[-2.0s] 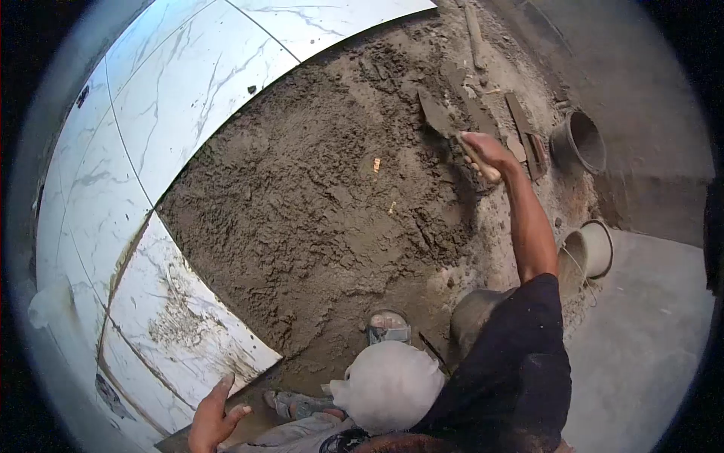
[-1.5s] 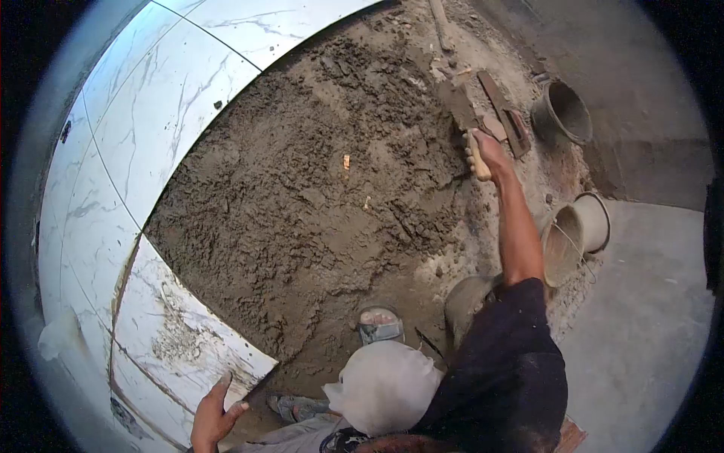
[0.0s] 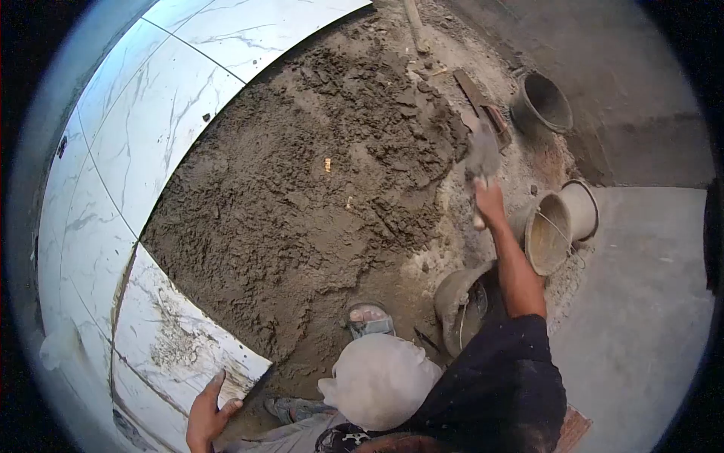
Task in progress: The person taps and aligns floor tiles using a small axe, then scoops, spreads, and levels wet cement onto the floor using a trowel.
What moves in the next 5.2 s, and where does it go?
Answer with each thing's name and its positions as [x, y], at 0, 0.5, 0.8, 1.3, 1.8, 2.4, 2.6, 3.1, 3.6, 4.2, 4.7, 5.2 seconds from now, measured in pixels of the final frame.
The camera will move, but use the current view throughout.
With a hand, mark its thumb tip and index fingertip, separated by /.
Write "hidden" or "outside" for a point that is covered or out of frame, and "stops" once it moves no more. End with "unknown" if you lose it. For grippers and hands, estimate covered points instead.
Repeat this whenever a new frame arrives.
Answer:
metal trowel with wooden handle: [483, 161] [432, 144] [425, 153] [439, 136] [456, 132] [372, 174] [297, 218] [336, 126] [388, 87] [372, 60] [385, 80] [360, 138]
left hand: [241, 404]/[220, 372] [241, 402]/[220, 368] [240, 408]/[219, 373] [238, 411]/[216, 377] [238, 408]/[216, 378] [237, 428]/[213, 394] [239, 434]/[215, 399] [237, 431]/[214, 397] [232, 403]/[210, 378] [230, 391]/[211, 374] [227, 401]/[207, 380] [230, 424]/[203, 394]
right hand: [471, 178]/[475, 177] [433, 179]/[441, 177] [433, 174]/[438, 176] [453, 163]/[459, 158] [455, 157]/[461, 156] [382, 191]/[388, 185] [318, 229]/[326, 220] [353, 158]/[365, 147] [402, 113]/[405, 109] [384, 80]/[388, 78] [402, 107]/[408, 98] [371, 154]/[377, 148]

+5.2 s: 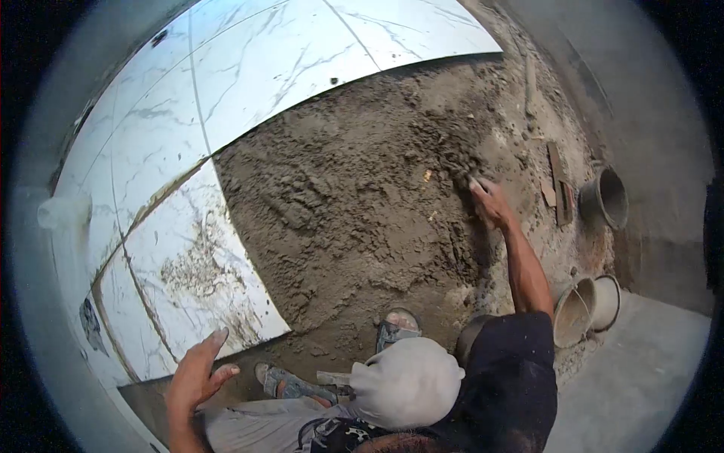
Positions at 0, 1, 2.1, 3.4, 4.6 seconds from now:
metal trowel with wooden handle: [465, 165] [468, 127] [524, 232] [457, 109] [425, 221]
left hand: [236, 372]/[221, 330] [242, 365]/[229, 324] [242, 389]/[232, 342] [234, 397]/[217, 356] [231, 421]/[220, 374]
right hand: [471, 183]/[473, 181] [487, 149]/[489, 149] [509, 249]/[516, 248] [459, 123]/[467, 126] [401, 253]/[411, 243]

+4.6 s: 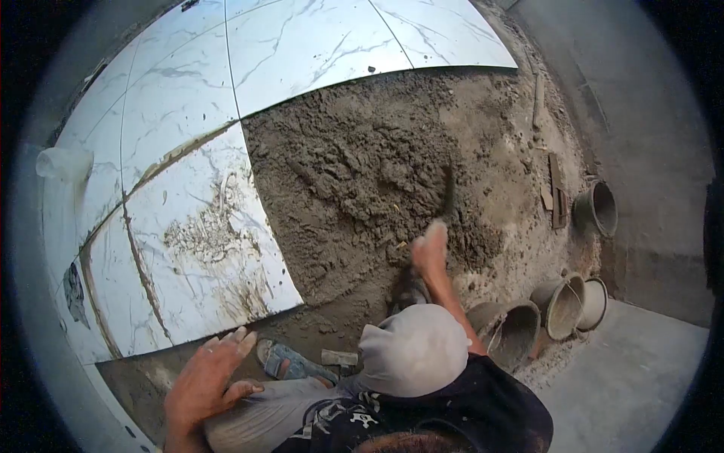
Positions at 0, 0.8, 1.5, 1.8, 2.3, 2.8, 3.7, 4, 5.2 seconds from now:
metal trowel with wooden handle: [447, 204] [385, 166] [391, 130] [405, 124] [429, 107] [425, 98] [387, 102] [357, 135] [266, 154]
left hand: [256, 390]/[250, 334] [256, 395]/[247, 338] [261, 397]/[244, 340] [262, 400]/[242, 345] [260, 400]/[240, 348] [255, 402]/[234, 349] [241, 408]/[228, 356] [229, 389]/[220, 338] [243, 271]/[234, 211]
right hand: [422, 231]/[432, 223] [420, 168]/[428, 164] [421, 138]/[428, 135] [436, 127]/[440, 124] [432, 112]/[431, 126] [429, 107]/[439, 116] [400, 109]/[415, 116] [374, 140]/[378, 153] [272, 161]/[278, 178]

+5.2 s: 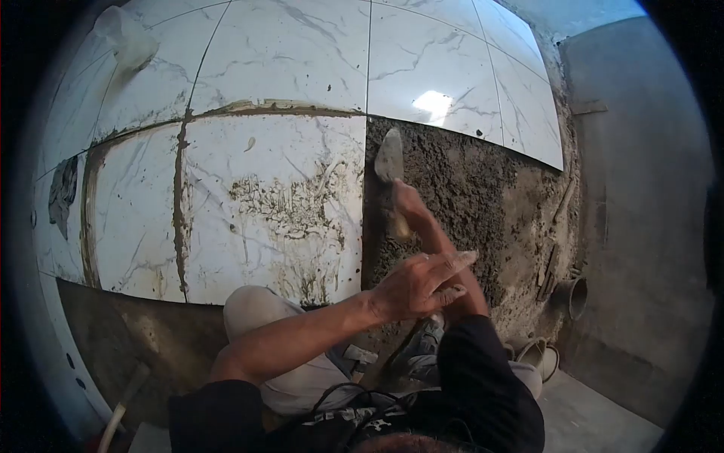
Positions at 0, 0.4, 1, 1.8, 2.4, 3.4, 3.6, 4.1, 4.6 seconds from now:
metal trowel with wooden handle: [391, 166] [387, 167] [389, 169] [403, 187] [410, 163] [415, 156] [452, 163] [476, 168] [479, 170]
left hand: [460, 294]/[470, 252] [465, 289]/[475, 250] [472, 292]/[480, 255] [465, 286]/[476, 253] [465, 292]/[475, 260] [461, 280]/[470, 249] [459, 285]/[469, 252] [456, 309]/[467, 279] [447, 328]/[457, 297]
right hand: [397, 177]/[390, 191] [396, 178]/[388, 191] [410, 192]/[413, 200] [420, 209]/[429, 214] [421, 177]/[427, 187] [428, 168]/[434, 181] [460, 172]/[461, 186] [487, 180]/[488, 184] [490, 178]/[480, 183]

